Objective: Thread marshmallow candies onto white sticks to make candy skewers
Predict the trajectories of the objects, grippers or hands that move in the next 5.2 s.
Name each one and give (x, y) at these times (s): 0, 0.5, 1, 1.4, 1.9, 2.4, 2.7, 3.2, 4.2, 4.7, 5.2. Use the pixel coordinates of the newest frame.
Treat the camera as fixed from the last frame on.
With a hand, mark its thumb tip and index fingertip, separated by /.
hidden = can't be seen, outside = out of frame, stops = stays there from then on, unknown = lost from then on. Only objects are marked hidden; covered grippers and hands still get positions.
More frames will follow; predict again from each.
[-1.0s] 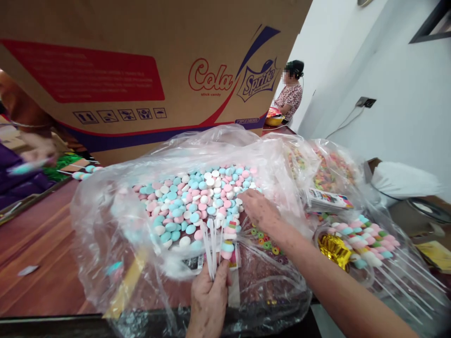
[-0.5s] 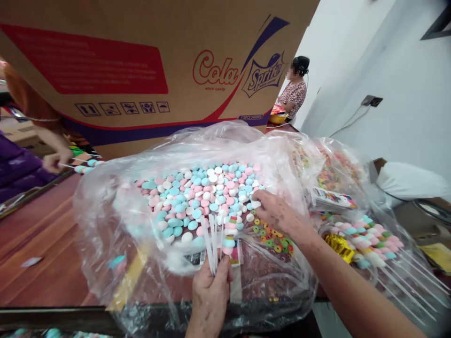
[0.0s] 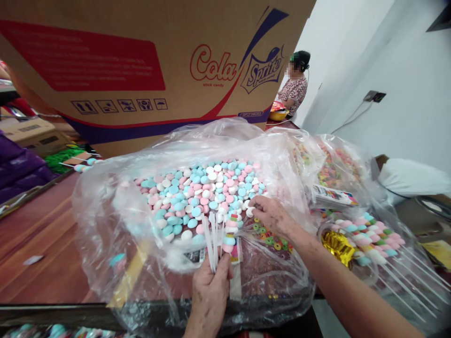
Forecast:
bunch of white sticks: (213, 243) (214, 243) (225, 242) (225, 242) (226, 242) (226, 242) (225, 242) (221, 239) hidden hidden (212, 237)
marshmallow candy skewer: (230, 236) (232, 235) (239, 237) (239, 238) (240, 238) (240, 237) (239, 235) (237, 235) (353, 198) (355, 228) (367, 229)
white marshmallow: (250, 212) (247, 216) (250, 211) (250, 211) (250, 214) (250, 213) (247, 215) (243, 219) hidden hidden hidden
right hand: (255, 211)/(248, 209) (252, 220)/(245, 216) (250, 215)/(247, 206) (251, 218)/(246, 207) (251, 216)/(247, 211) (256, 218)/(245, 211) (253, 219)/(242, 212) (249, 226)/(239, 216) (357, 211)/(346, 191) (371, 227)/(358, 221) (382, 239)/(374, 220)

